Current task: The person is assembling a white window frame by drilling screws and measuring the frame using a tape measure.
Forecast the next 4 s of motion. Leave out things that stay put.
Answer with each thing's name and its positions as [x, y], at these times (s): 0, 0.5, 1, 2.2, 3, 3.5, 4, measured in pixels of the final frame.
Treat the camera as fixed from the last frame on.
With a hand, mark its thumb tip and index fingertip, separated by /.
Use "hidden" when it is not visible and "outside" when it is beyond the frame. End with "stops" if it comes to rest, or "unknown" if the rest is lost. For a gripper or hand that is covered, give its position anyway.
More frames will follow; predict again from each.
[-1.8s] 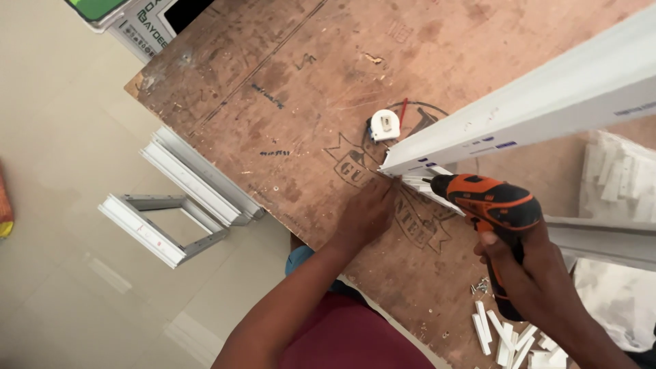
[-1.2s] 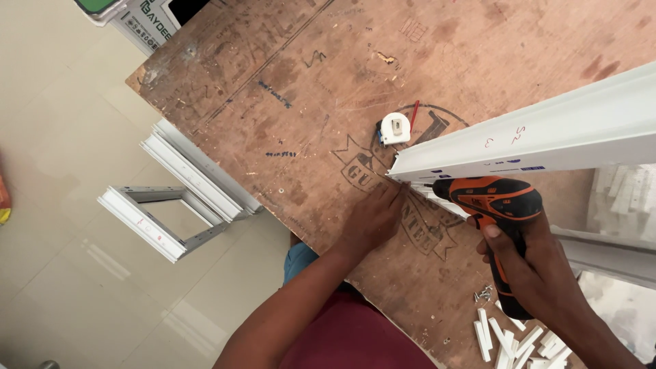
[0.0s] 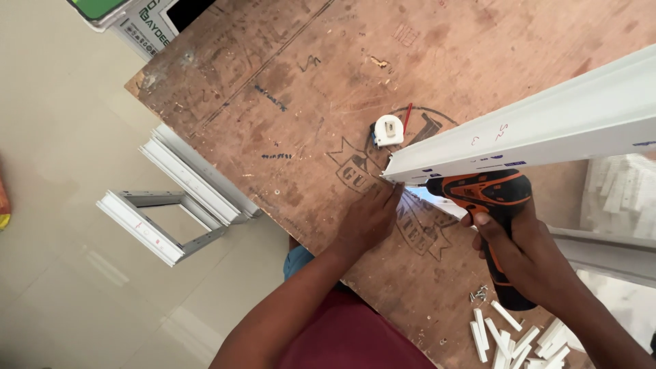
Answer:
orange and black cordless drill: [490, 200] [487, 200] [481, 198] [490, 203] [492, 328] [481, 349] [488, 355]
large white window frame with mesh: [554, 176] [550, 176] [548, 175] [551, 175] [580, 152] stops
left hand: [393, 209]/[400, 183] [391, 211]/[398, 183] [391, 208]/[397, 182] [394, 207]/[402, 183] [399, 182]/[381, 164] [468, 270]/[478, 259] [486, 282]/[486, 278]
right hand: [482, 215]/[480, 199] [472, 212]/[480, 205] [466, 213]/[488, 201] [482, 233]/[501, 207] [491, 358]/[499, 321] outside/[491, 345] outside/[495, 352]

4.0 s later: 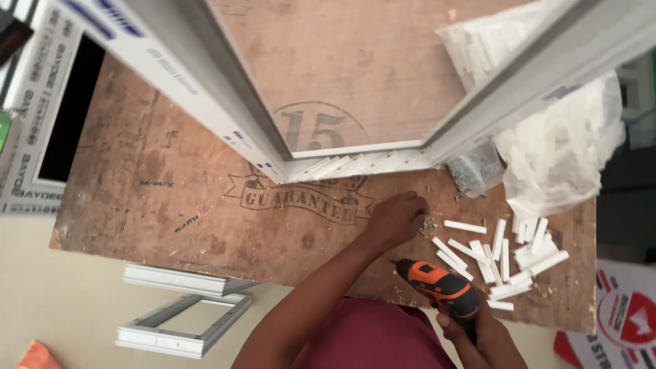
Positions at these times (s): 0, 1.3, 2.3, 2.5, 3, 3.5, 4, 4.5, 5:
orange and black cordless drill: [443, 287] [391, 237] [366, 180] stops
large white window frame with mesh: [354, 72] [354, 72] [385, 140] [387, 141] [392, 141] [393, 140] [398, 139] [402, 139] [406, 137]
left hand: [424, 217]/[424, 212] [319, 204]/[321, 190] [326, 205]/[318, 186] [326, 203]/[320, 190] [326, 202]/[321, 189] [325, 203]/[319, 187] stops
right hand: [443, 318]/[452, 279] [387, 263]/[389, 225] [353, 195]/[365, 175] [350, 193]/[365, 174] [353, 194]/[371, 178] [352, 195]/[367, 176] [353, 194]/[369, 174] [353, 192]/[371, 175] [350, 191]/[366, 173]

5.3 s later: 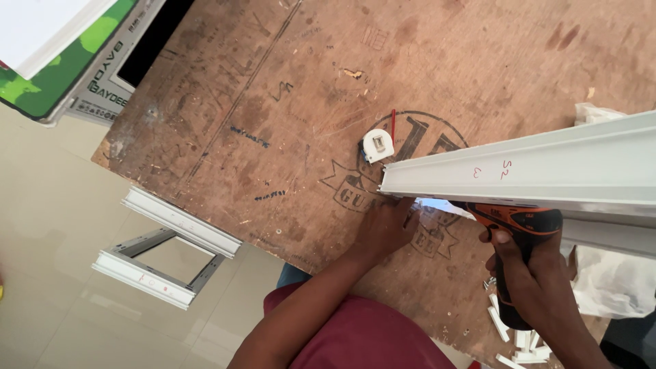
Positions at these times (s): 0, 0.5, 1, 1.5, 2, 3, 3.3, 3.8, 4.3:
orange and black cordless drill: [518, 223] [513, 220] [511, 217] [513, 217] [538, 262] [533, 331] [524, 324] [529, 322] [490, 294]
large white window frame with mesh: [551, 192] [549, 189] [548, 186] [548, 185] [551, 182] [637, 153] stops
short white plastic strip: hidden hidden hidden hidden hidden [430, 193] [437, 197] [442, 208] [302, 171]
left hand: [416, 215]/[415, 193] [417, 214]/[414, 194] [418, 214]/[417, 194] [419, 212]/[419, 189] [414, 215]/[415, 183] [413, 202]/[419, 185] [419, 210]/[425, 189] [426, 214]/[426, 194] [295, 187]/[279, 173]
right hand: [500, 231]/[511, 219] [495, 230]/[507, 217] [494, 231]/[507, 218] [494, 230]/[511, 213] [534, 293]/[546, 258] [534, 364]/[543, 336] [519, 356]/[530, 336] [528, 356]/[541, 329] [505, 334]/[512, 298]

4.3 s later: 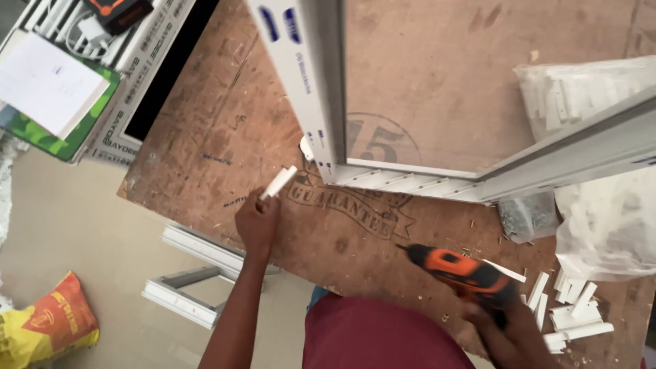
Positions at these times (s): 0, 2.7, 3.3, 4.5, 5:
orange and black cordless drill: [463, 273] [237, 191] stops
large white window frame with mesh: [446, 92] [502, 101] [552, 128] [644, 135] [618, 141]
short white plastic strip: hidden hidden hidden [495, 304] [505, 316]
left hand: [276, 198]/[265, 189] [348, 138]/[331, 106] outside [635, 62]/outside unknown
right hand: [471, 305]/[478, 271] [481, 336]/[483, 316] [444, 274]/[450, 271] [492, 307]/[498, 295] [494, 305]/[503, 295]

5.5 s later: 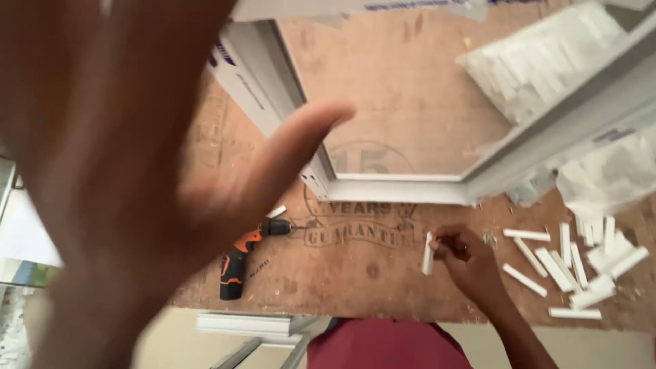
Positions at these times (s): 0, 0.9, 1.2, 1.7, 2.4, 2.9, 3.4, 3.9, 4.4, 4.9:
short white plastic strip: [427, 253] [351, 207] [329, 188] [335, 186] [335, 185] [339, 186] [338, 187] [338, 188] [335, 181] [336, 183]
left hand: [185, 109]/[104, 22] [319, 200]/[296, 174] [335, 193]/[313, 177] [342, 184]/[310, 173] [342, 183]/[310, 174] [340, 183]/[309, 172] [341, 183]/[311, 173] [342, 182]/[310, 173] [331, 180]/[316, 180] [334, 179]/[317, 182]
right hand: [435, 244]/[435, 233] [375, 225]/[371, 215] [353, 200]/[346, 194] [359, 200]/[345, 189] [358, 197]/[348, 188] stops

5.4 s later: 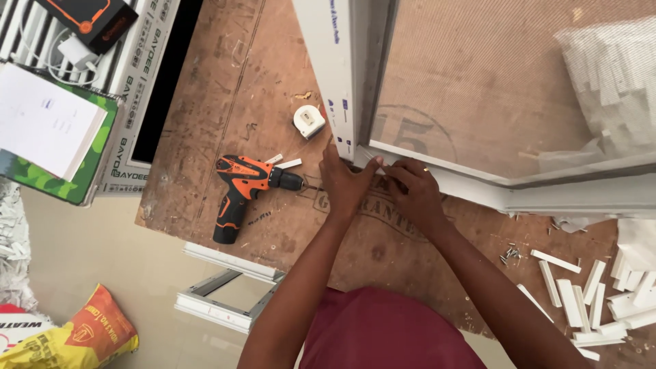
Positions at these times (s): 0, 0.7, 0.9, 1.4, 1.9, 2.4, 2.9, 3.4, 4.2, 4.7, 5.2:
orange and black cordless drill: [244, 180] [244, 180] [244, 180] [244, 180] [244, 180] [251, 184] [298, 218] [376, 254] [388, 271] [381, 274] [377, 272]
large white window frame with mesh: [492, 92] [490, 95] [483, 94] [477, 91] [489, 93] [490, 85] stops
small metal screw: hidden hidden hidden hidden hidden hidden [445, 248] [449, 238] [408, 205] [379, 196] [371, 190]
left hand: [381, 160]/[343, 142] [382, 160]/[343, 138] [383, 161]/[344, 137] [382, 160]/[339, 133] [366, 160]/[337, 143] [275, 198]/[283, 176] [321, 236]/[339, 198] [397, 263]/[395, 222] [404, 256]/[384, 230] [388, 245]/[372, 231] [368, 188]/[339, 181]
right hand: [388, 180]/[387, 169] [391, 182]/[391, 165] [412, 206]/[410, 189] [555, 235]/[560, 223] [549, 236]/[549, 226] [522, 243]/[525, 234] [461, 254]/[461, 249] [463, 246]/[472, 236] [412, 210]/[416, 194] [402, 211]/[399, 193] [396, 181]/[391, 166]

